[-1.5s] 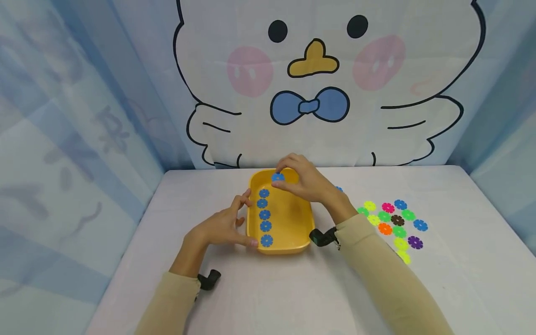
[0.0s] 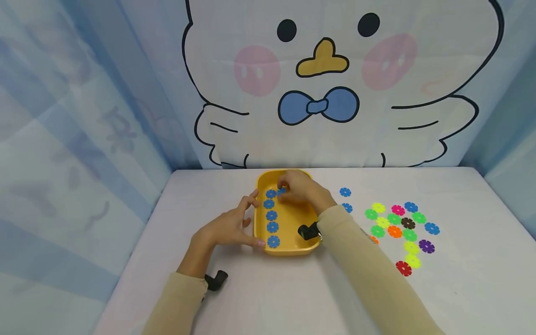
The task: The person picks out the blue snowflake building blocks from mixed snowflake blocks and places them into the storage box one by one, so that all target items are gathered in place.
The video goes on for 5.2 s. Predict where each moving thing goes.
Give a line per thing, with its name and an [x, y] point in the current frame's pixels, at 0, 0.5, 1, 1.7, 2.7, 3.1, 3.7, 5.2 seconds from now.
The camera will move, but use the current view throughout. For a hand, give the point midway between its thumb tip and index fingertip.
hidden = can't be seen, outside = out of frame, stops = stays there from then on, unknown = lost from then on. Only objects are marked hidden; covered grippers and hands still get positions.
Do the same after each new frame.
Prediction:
right hand: [279, 193] [279, 194] [281, 185] [304, 184] [336, 196] [344, 204] [348, 206] [343, 210]

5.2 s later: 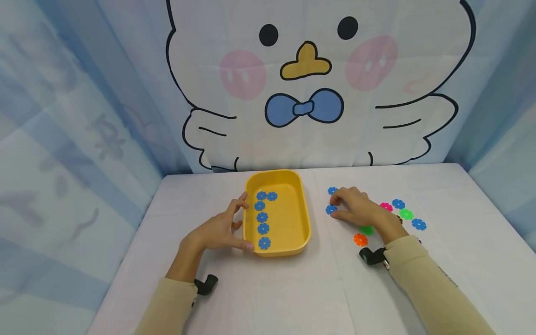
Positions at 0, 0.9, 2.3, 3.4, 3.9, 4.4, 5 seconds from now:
blue snowflake block: [332, 209] [331, 210] [314, 194] [277, 183] [267, 187] [269, 197] [270, 205]
right hand: [332, 210] [327, 213] [312, 198] [275, 186] [264, 191] [265, 200] [268, 207]

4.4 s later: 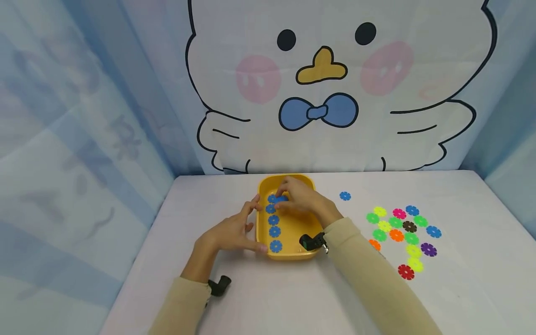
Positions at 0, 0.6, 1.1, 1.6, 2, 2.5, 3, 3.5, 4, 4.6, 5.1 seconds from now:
right hand: [277, 202] [280, 209] [281, 209] [284, 204] [296, 199] [318, 197] [335, 195] [345, 194] stops

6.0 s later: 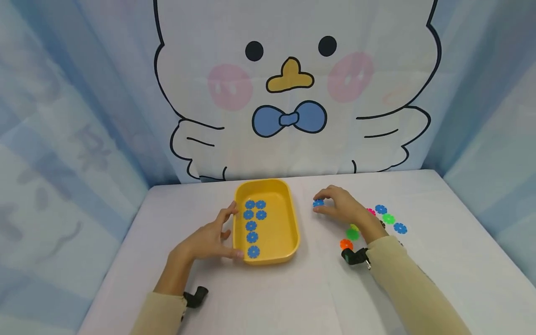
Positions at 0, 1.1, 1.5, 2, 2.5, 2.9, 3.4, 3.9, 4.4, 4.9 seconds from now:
blue snowflake block: [318, 203] [308, 200] [296, 197] [285, 197] [272, 204] [261, 211] [258, 214] [262, 220] stops
right hand: [315, 204] [304, 202] [292, 200] [282, 200] [268, 206] [258, 213] [255, 216] [260, 225] stops

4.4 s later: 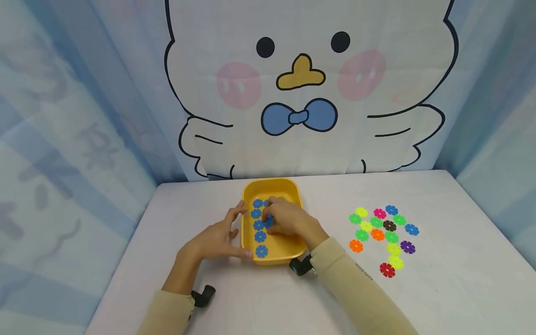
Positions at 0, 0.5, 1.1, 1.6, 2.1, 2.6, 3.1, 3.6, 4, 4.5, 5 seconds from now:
right hand: [267, 226] [266, 224] [275, 222] [287, 220] [318, 221] [343, 222] [376, 221] [393, 224] [402, 225] stops

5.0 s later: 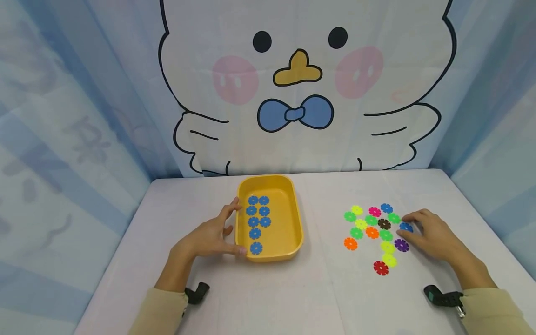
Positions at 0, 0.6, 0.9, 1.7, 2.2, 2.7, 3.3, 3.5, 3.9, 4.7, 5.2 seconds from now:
blue snowflake block: [406, 227] [407, 229] [408, 230] [394, 222] [375, 214] [349, 206] [320, 205] [317, 205] [305, 204] [279, 207] [265, 206]
right hand: [399, 227] [404, 229] [402, 229] [391, 223] [373, 216] [348, 209] [318, 208] [314, 207] [303, 205] [278, 209] [265, 208]

